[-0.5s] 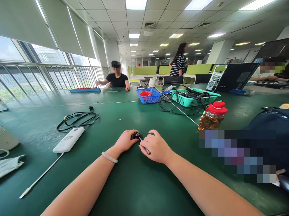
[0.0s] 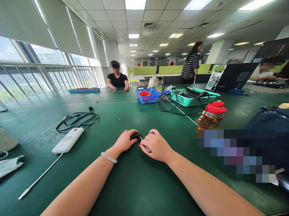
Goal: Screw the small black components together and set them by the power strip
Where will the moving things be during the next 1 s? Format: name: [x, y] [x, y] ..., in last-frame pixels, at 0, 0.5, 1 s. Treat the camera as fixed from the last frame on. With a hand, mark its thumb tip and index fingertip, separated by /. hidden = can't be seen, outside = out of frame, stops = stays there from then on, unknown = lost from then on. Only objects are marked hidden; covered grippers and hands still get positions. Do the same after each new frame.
small screwdriver: [146, 146] [145, 148] [148, 140]
right hand: [141, 144]/[144, 147] [139, 146]/[141, 148] [143, 139]/[144, 140]

